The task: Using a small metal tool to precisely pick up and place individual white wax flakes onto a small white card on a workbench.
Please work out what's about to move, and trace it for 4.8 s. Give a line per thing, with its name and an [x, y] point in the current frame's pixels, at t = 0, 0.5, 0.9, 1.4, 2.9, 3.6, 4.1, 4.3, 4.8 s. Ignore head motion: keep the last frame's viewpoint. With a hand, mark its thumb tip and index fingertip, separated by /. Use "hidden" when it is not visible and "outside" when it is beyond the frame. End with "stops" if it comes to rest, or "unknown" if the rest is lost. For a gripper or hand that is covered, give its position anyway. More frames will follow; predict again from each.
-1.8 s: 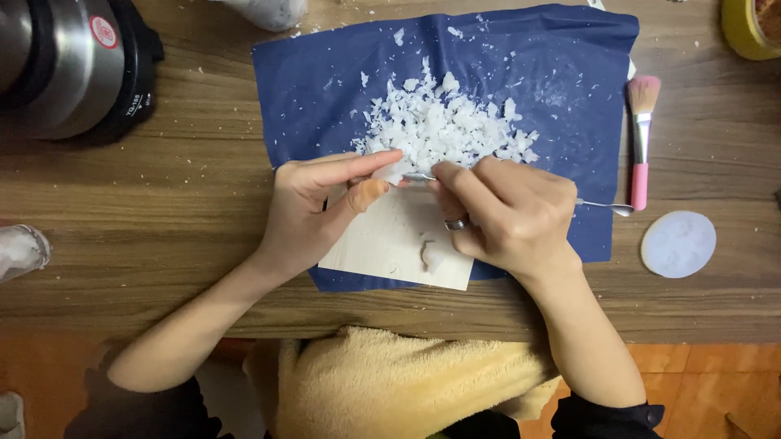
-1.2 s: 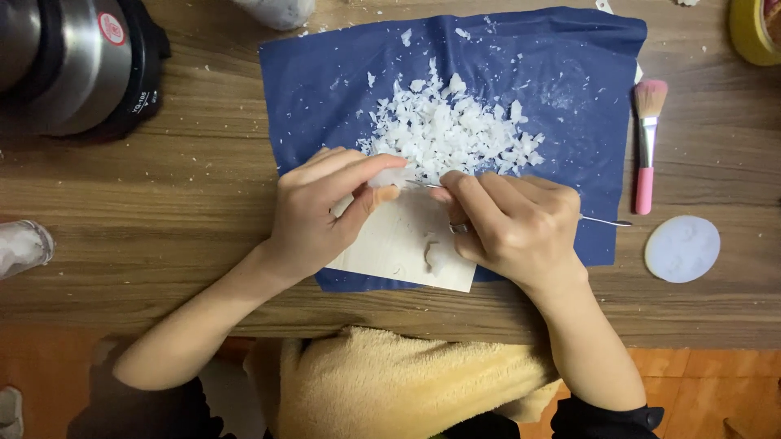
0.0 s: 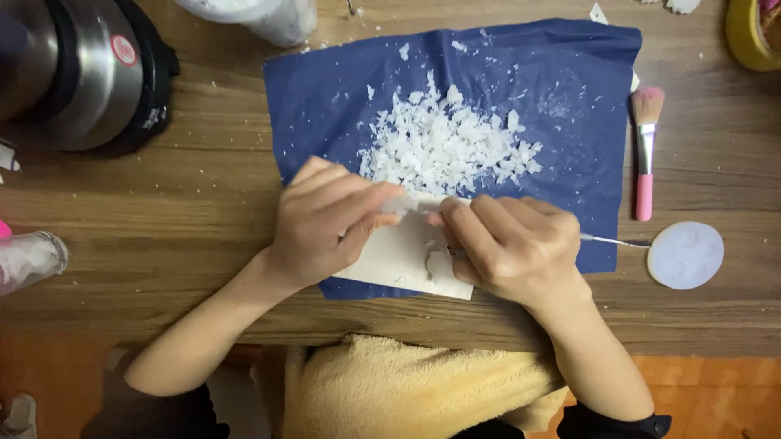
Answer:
thin double-ended metal tool: [532, 228] [524, 243] [488, 230] [458, 407] [538, 211] [482, 235] [483, 222] [499, 201] [523, 207]
translucent white wax chunk: [400, 205] [406, 211] [385, 186] [370, 233] [386, 164] [367, 159] [364, 155] [365, 153] [371, 155]
left hand: [397, 204]/[400, 190] [395, 205]/[408, 197] [387, 184]/[385, 176] [370, 254]/[383, 243] [370, 177]/[385, 159] [357, 174]/[376, 160] [352, 172]/[375, 159] [349, 171]/[372, 158] [355, 172]/[380, 162]
right hand: [456, 220]/[454, 217] [454, 228]/[448, 229] [410, 195]/[406, 195] [396, 337]/[388, 291] [433, 237]/[474, 213] [400, 265]/[414, 256] [395, 221]/[436, 227] [430, 199]/[454, 205] [418, 246]/[476, 227]

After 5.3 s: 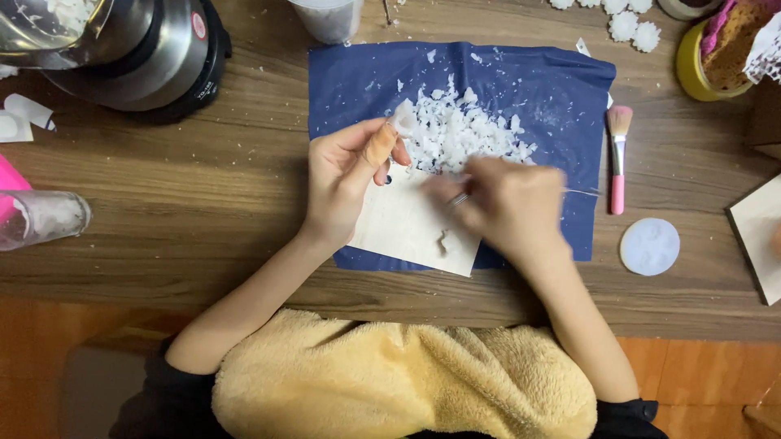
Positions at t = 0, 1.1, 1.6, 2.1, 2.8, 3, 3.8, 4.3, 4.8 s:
thin double-ended metal tool: [512, 183] [477, 176] [664, 379] [676, 366] [711, 327] [521, 203] [493, 218] [495, 219] [494, 226]
translucent white wax chunk: [404, 118] [390, 110] [412, 139] [420, 159] [419, 164] [412, 165] [422, 197] [423, 209] [427, 223]
left hand: [387, 130]/[407, 122] [373, 122]/[396, 116] [401, 144]/[412, 137] [408, 161]/[424, 154] [416, 170]/[427, 155] [415, 173]/[424, 153] [406, 181]/[432, 197] [411, 193]/[428, 210] [420, 203]/[430, 227]
right hand: [436, 183]/[473, 192] [440, 154]/[451, 168] [721, 372]/[743, 376] unknown

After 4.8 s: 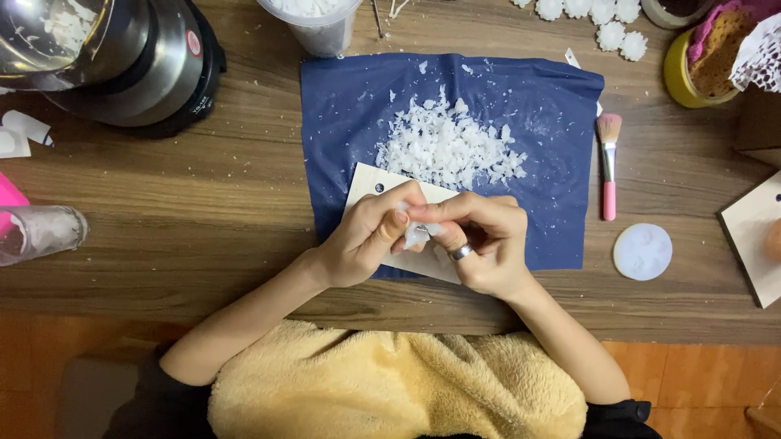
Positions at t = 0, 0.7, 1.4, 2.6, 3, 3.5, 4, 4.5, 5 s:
thin double-ended metal tool: [482, 234] [515, 219] [494, 224] [495, 236] [495, 241] [496, 243] [478, 245] stops
translucent white wax chunk: [417, 232] [424, 210] [417, 171] [428, 217] [426, 222] [424, 233] [406, 230] [387, 205] [396, 218]
left hand: [410, 212]/[421, 235] [413, 200]/[426, 228] [417, 180]/[423, 155] [436, 234]/[426, 207] [430, 232]/[417, 223] [432, 260]/[416, 227] [450, 265]/[416, 231] [430, 235]/[399, 198] [441, 248]/[408, 210]
right hand: [424, 223]/[411, 213] [464, 196]/[452, 214] [443, 200]/[436, 212] [447, 231]/[421, 197] [446, 231]/[421, 198] [452, 239]/[424, 212] [433, 249]/[433, 233] [434, 229]/[420, 239] [436, 231]/[413, 239]

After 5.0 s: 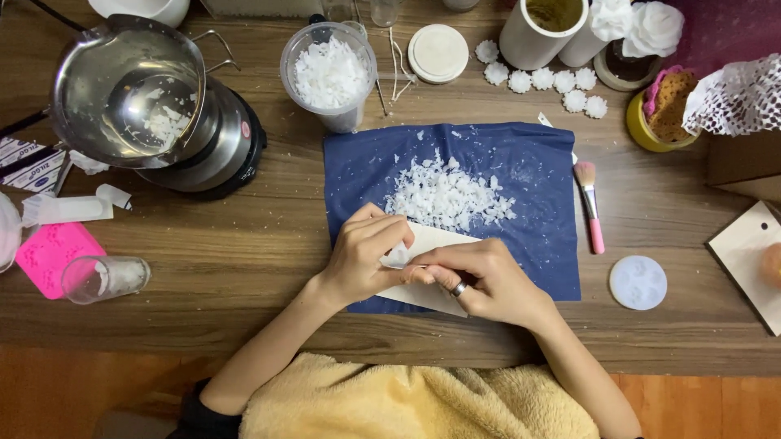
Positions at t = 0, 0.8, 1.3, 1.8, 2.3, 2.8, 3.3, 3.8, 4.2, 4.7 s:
thin double-ended metal tool: [466, 272] [455, 272] [456, 266] [452, 270] [460, 255] [485, 235] [490, 235] [468, 256] [457, 255] [461, 256]
translucent white wax chunk: [395, 256] [390, 256] [396, 263] [395, 279] [391, 254] [390, 239] [400, 226] [398, 236] [396, 245] [397, 259]
left hand: [434, 279]/[406, 250] [432, 292]/[400, 255] [432, 281]/[409, 262] [425, 280]/[397, 275] [425, 244]/[396, 258] [430, 238]/[399, 250] [431, 237]/[433, 196] [427, 258]/[397, 230] [436, 260]/[401, 248] [431, 260]/[399, 262]
right hand: [427, 264]/[409, 273] [425, 276]/[402, 274] [427, 272]/[404, 267] [421, 275]/[403, 277] [430, 255]/[415, 252] [453, 231]/[444, 214] [455, 231]/[447, 206] [435, 246]/[441, 269] [428, 254]/[436, 279] [424, 257]/[422, 268]

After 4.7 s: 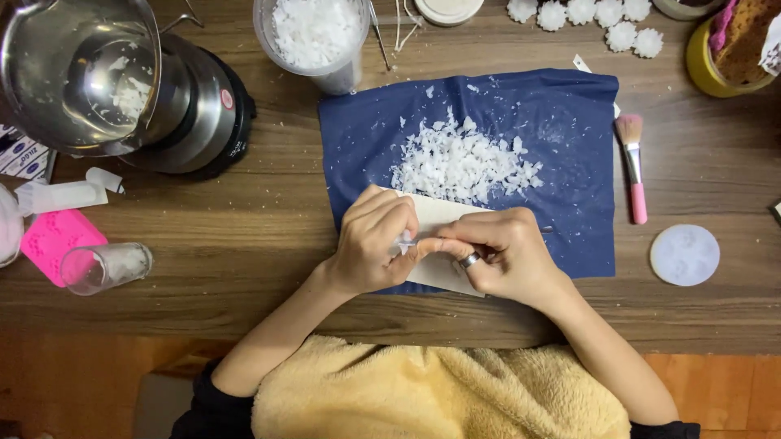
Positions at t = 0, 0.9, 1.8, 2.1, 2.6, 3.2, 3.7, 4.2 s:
thin double-ended metal tool: [476, 238] [509, 213] [474, 243] [475, 235] [468, 248] [481, 235] [477, 237] [478, 242]
left hand: [441, 243]/[407, 244] [437, 220]/[440, 190] [447, 246]/[409, 231] [446, 245]/[412, 237] [442, 257]/[408, 242] [437, 234]/[407, 243] [442, 249]/[403, 225] [439, 258]/[401, 232]
right hand: [433, 240]/[432, 252] [460, 201]/[456, 194] [435, 239]/[428, 248] [431, 242]/[429, 251] [433, 250]/[431, 263] [438, 237]/[437, 244] [434, 238]/[431, 248] [435, 246]/[435, 261]

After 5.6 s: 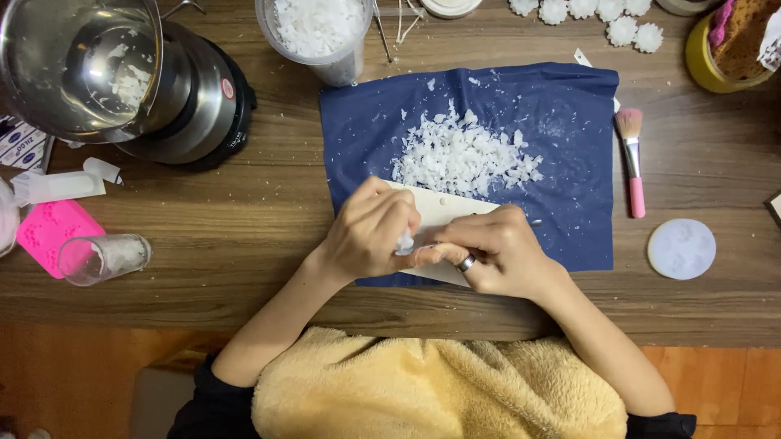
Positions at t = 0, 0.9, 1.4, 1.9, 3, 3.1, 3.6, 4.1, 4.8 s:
thin double-ended metal tool: [471, 237] [483, 222] [500, 198] [511, 189] [506, 198] [525, 191] [499, 214] [476, 225] [484, 221]
translucent white wax chunk: [404, 243] [391, 218] [394, 207] hidden [390, 189] [395, 191] [412, 181] [408, 194] [422, 195]
left hand: [440, 260]/[410, 233] [441, 239]/[398, 212] [430, 201]/[428, 183] [428, 204]/[429, 140] [391, 197]/[393, 182] [403, 202]/[396, 183] [419, 191]/[429, 170] [417, 200]/[428, 190] [431, 209]/[445, 180]
right hand: [428, 249]/[425, 258] [439, 226]/[433, 222] [459, 186]/[454, 177] [475, 168]/[467, 159] [458, 207]/[479, 197] [467, 189]/[486, 186] [467, 204]/[467, 228] [449, 216]/[444, 225] [455, 205]/[449, 227]

